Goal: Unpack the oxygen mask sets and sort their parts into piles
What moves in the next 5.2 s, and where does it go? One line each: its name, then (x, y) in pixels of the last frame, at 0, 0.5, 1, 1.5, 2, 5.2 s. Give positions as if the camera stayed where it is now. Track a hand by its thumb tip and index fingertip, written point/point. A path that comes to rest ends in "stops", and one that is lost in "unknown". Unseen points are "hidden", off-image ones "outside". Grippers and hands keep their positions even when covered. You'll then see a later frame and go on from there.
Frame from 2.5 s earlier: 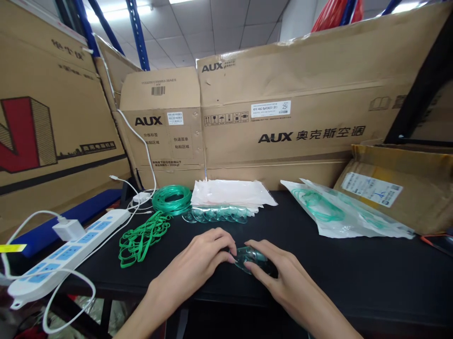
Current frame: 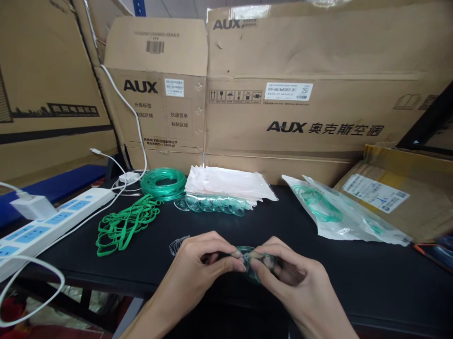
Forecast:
clear green oxygen mask: (248, 263) (256, 267) (253, 228) (261, 243) (259, 240) (250, 242)
metal nose clip: (246, 257) (252, 263) (253, 226) (260, 239) (258, 231) (240, 237)
left hand: (246, 262)/(244, 263) (250, 268)/(249, 269) (245, 217)/(248, 222) (255, 220)/(254, 233) (261, 238)/(253, 231) (136, 211)/(140, 206)
right hand: (247, 258)/(247, 260) (254, 261)/(250, 264) (264, 209)/(257, 222) (276, 221)/(265, 235) (272, 218)/(261, 227) (244, 244)/(240, 230)

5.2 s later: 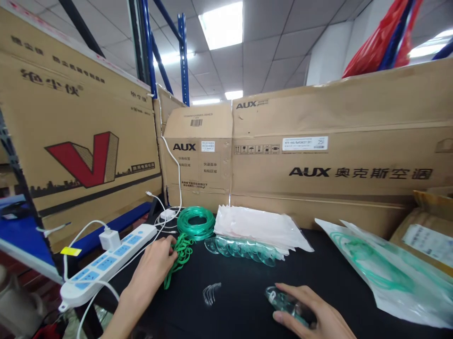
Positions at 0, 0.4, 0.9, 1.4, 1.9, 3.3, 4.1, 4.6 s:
clear green oxygen mask: (285, 303) (296, 310) (313, 321) (310, 321) (305, 315) (293, 306) (305, 316) (307, 295)
metal nose clip: (273, 296) (282, 300) (296, 306) (292, 302) (290, 304) hidden hidden (302, 277)
green elastic strap: hidden hidden (250, 302) (270, 284) (270, 286) (268, 307) (259, 306) (267, 314)
left hand: (174, 251)/(176, 246) (184, 218)/(185, 218) (255, 289)/(256, 288) (277, 292)/(275, 283) (266, 282)/(273, 285) (275, 269)/(285, 267) (276, 265)/(278, 265) (289, 278)/(291, 280)

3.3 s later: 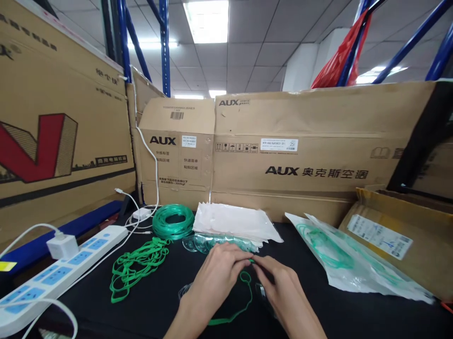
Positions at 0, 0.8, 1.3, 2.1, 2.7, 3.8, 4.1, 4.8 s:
clear green oxygen mask: (265, 292) (274, 299) (276, 280) (279, 278) (286, 276) (274, 282) stops
green elastic strap: (242, 297) (234, 297) (241, 303) (243, 317) (242, 322) stops
left hand: (250, 260)/(259, 257) (251, 256)/(253, 256) (262, 267)/(264, 268) (274, 275)/(278, 280) (275, 272)/(278, 279) (268, 288)/(272, 290) (270, 291)/(274, 291) (267, 285)/(270, 286)
right hand: (258, 262)/(247, 258) (265, 283)/(259, 266) (284, 271)/(277, 262) (290, 272)/(282, 263) (291, 274)/(293, 267) (279, 277)/(278, 271) (280, 278)/(279, 272) (278, 284)/(276, 266)

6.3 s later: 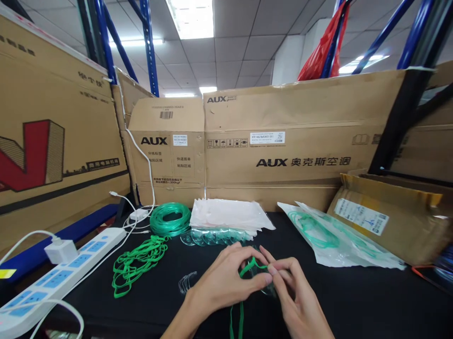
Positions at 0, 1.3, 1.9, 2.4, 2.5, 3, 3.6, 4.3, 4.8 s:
clear green oxygen mask: (267, 280) (260, 260) (261, 262) (262, 264) (261, 259) (261, 262) (262, 261) (261, 274) (260, 283)
green elastic strap: (242, 292) (245, 299) (246, 298) (245, 298) (245, 293) (244, 301) (247, 298) (245, 277) (241, 285)
left hand: (271, 278)/(267, 267) (234, 262)/(238, 258) (247, 257)/(250, 260) (248, 253)/(248, 259) (248, 253)/(248, 258) (246, 249)/(246, 255) (245, 253)/(247, 260) (253, 259)/(257, 257) (257, 267)/(262, 264)
right hand: (270, 267)/(270, 274) (262, 264)/(261, 256) stops

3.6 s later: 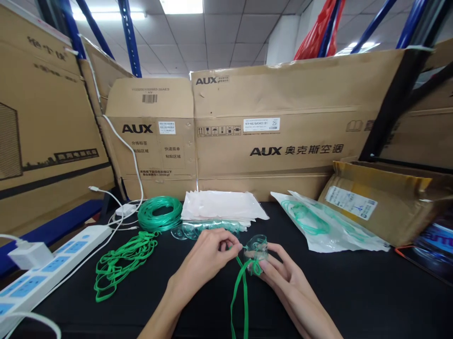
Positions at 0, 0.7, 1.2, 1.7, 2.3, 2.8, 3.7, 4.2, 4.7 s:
clear green oxygen mask: (256, 252) (255, 265) (255, 274) (257, 278) (249, 266) (241, 264) (277, 248) (271, 250) (264, 252)
green elastic strap: (241, 290) (239, 269) (235, 277) (232, 279) (253, 260) (260, 256) (253, 257) (242, 259) (230, 262)
left hand: (239, 244)/(241, 251) (247, 250)/(251, 248) (251, 258)/(257, 254) (258, 278)/(256, 258) (260, 273)/(257, 260) (249, 270)/(251, 257) (253, 272)/(255, 243) (179, 205)/(176, 206) (173, 203)/(167, 203)

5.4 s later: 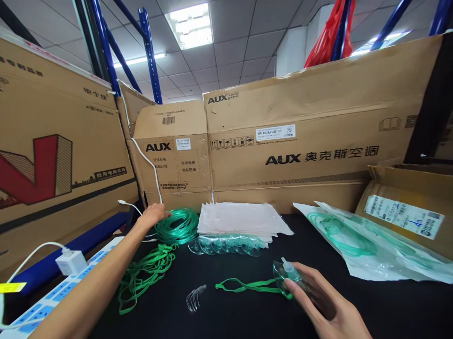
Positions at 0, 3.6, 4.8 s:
coil of green tubing: (176, 222) (176, 221) (171, 170)
left hand: (171, 213)/(167, 210) (169, 212)/(167, 209) (163, 148)/(163, 149)

